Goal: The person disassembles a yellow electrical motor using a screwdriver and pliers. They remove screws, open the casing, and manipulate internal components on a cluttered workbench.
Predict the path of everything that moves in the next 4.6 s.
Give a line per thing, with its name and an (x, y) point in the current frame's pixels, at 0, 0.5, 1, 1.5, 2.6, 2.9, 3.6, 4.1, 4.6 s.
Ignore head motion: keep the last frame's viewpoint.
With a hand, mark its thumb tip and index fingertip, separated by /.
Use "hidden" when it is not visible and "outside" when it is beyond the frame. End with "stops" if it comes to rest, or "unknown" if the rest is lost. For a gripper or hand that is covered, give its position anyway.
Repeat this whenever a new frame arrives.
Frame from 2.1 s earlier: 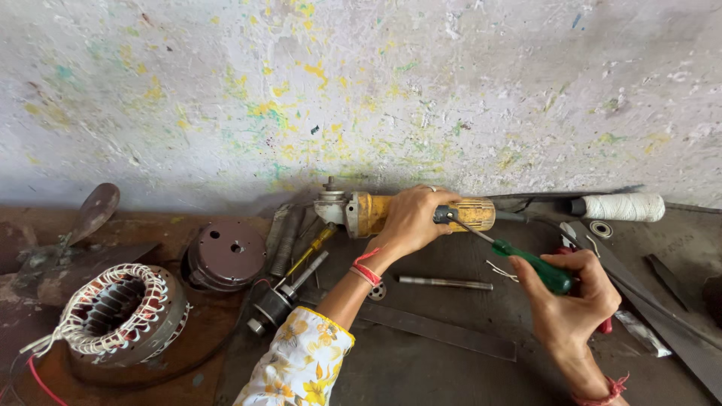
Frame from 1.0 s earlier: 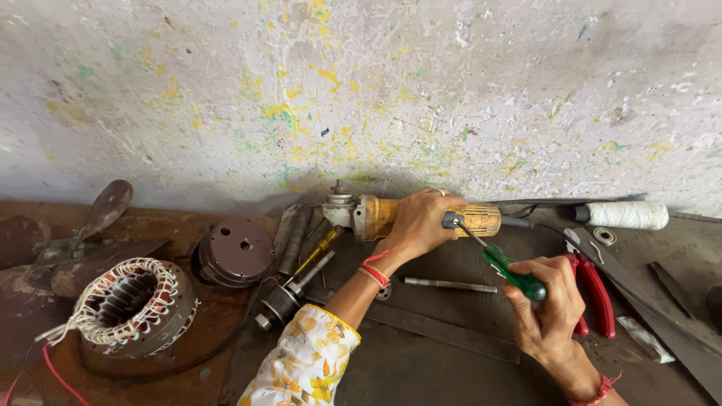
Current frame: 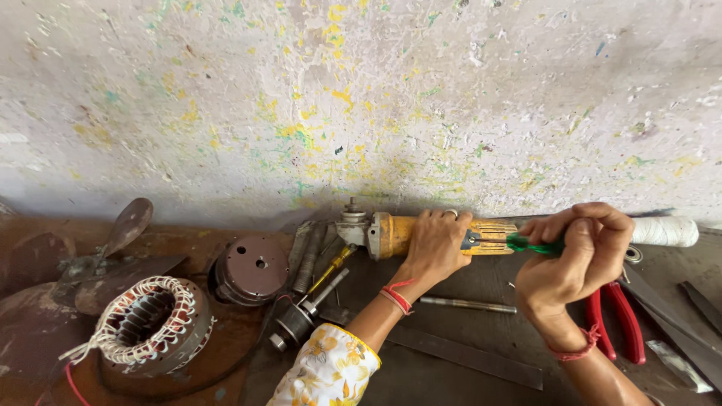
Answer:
green-handled screwdriver: (519, 242) (522, 244) (521, 264) (520, 284) (515, 322) (515, 322) stops
left hand: (470, 259)/(467, 217) (469, 263)/(470, 217) (468, 258)/(472, 217) (452, 255)/(467, 216) (462, 269)/(474, 222) (462, 270)/(473, 222) (459, 269)/(472, 223) (460, 273)/(461, 229) (458, 270)/(462, 231)
right hand: (583, 225)/(577, 219) (581, 236)/(570, 247) (543, 255)/(528, 269) (546, 292)/(545, 284) (523, 334)/(519, 311) (521, 332)/(520, 312) (525, 330)/(514, 311) (521, 316)/(504, 299) (514, 323)/(505, 305)

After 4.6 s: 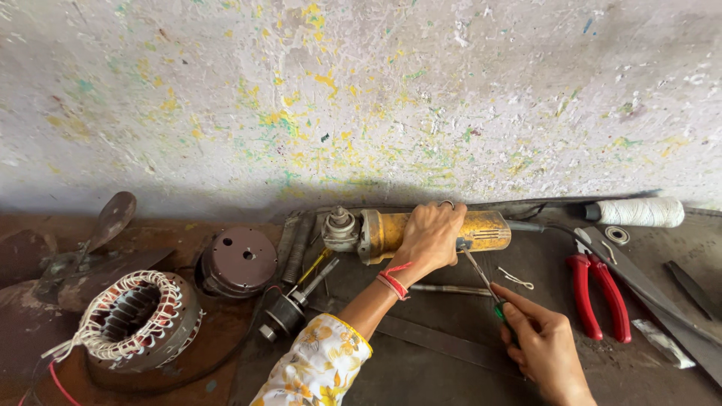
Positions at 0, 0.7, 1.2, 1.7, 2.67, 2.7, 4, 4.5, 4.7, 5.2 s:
green-handled screwdriver: (500, 307) (508, 304) (478, 274) (501, 306) stops
right hand: (505, 307)/(495, 289) (525, 297)/(495, 304) (490, 312)/(481, 275) (498, 307)/(493, 286) (501, 307)/(494, 283) (501, 306)/(494, 282) (515, 313)/(499, 286) stops

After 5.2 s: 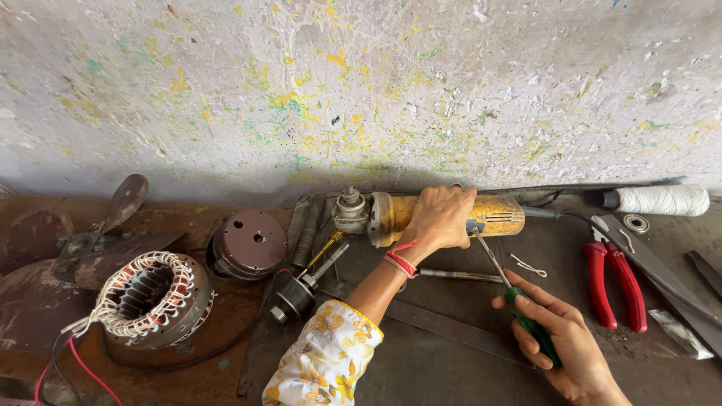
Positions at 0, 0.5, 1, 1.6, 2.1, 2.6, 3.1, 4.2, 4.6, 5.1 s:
right hand: (523, 300)/(508, 275) (526, 300)/(511, 273) (524, 300)/(511, 274) (523, 299)/(509, 273) (525, 288)/(512, 271) (499, 299)/(502, 260) (529, 295)/(504, 280) (515, 300)/(512, 280) (537, 288)/(511, 279) (533, 298)/(522, 272)

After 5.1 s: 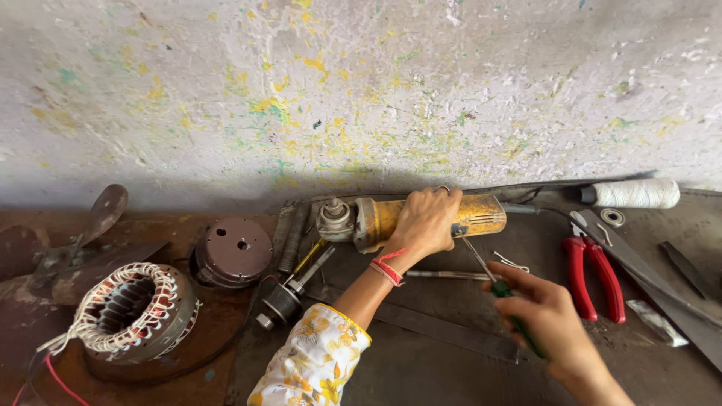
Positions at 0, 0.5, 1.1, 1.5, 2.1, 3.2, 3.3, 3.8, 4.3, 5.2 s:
right hand: (518, 294)/(507, 269) (520, 287)/(496, 280) (501, 303)/(486, 277) (508, 300)/(488, 276) (508, 299)/(487, 275) (512, 296)/(494, 275) (510, 291)/(499, 270) (516, 295)/(494, 277) (503, 299)/(502, 268) (520, 298)/(498, 290)

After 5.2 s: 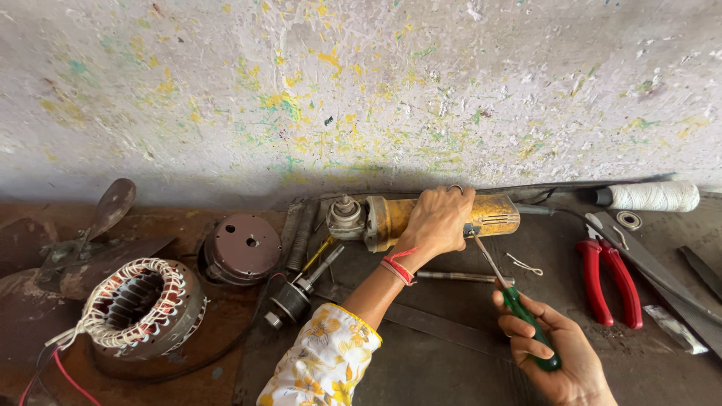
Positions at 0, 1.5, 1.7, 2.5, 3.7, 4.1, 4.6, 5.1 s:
green-handled screwdriver: (510, 297) (485, 265) (509, 295) (506, 297) (494, 269) (510, 295) (520, 296) (513, 296)
left hand: (454, 240)/(459, 198) (454, 239)/(460, 196) (455, 241)/(459, 198) (456, 240)/(460, 195) (457, 239)/(463, 195) (477, 231)/(504, 209) (491, 252)/(486, 258) (465, 253)/(463, 193)
right hand: (532, 302)/(509, 293) (508, 306)/(505, 266) (531, 306)/(504, 278) (518, 299)/(505, 276) (504, 305)/(502, 275) (517, 303)/(523, 268) (551, 291)/(517, 299) (537, 298)/(506, 283)

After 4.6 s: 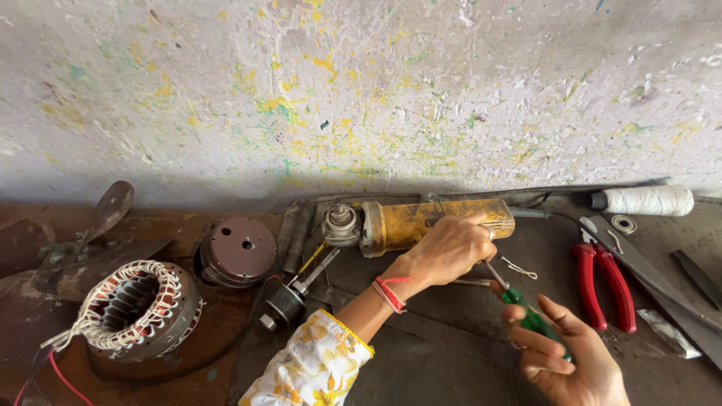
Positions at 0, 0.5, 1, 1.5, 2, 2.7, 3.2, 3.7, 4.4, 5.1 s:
green-handled screwdriver: (511, 297) (505, 296) (499, 301) (507, 292) (506, 299) (511, 300) (514, 300) (521, 298) (523, 308) (522, 308)
left hand: (483, 253)/(479, 259) (458, 254)/(456, 194) (457, 255)/(455, 197) (457, 250)/(456, 196) (460, 252)/(459, 197) (469, 250)/(467, 248) (457, 242)/(471, 234) (458, 243)/(473, 241) (465, 244)/(467, 246) (465, 251)/(466, 244)
right hand: (542, 291)/(508, 299) (528, 298)/(498, 284) (517, 305)/(516, 275) (535, 306)/(539, 277) (517, 298)/(498, 284) (548, 293)/(525, 280) (514, 318)/(525, 286) (525, 315)/(539, 278) (523, 324)/(537, 292) (521, 325)/(529, 298)

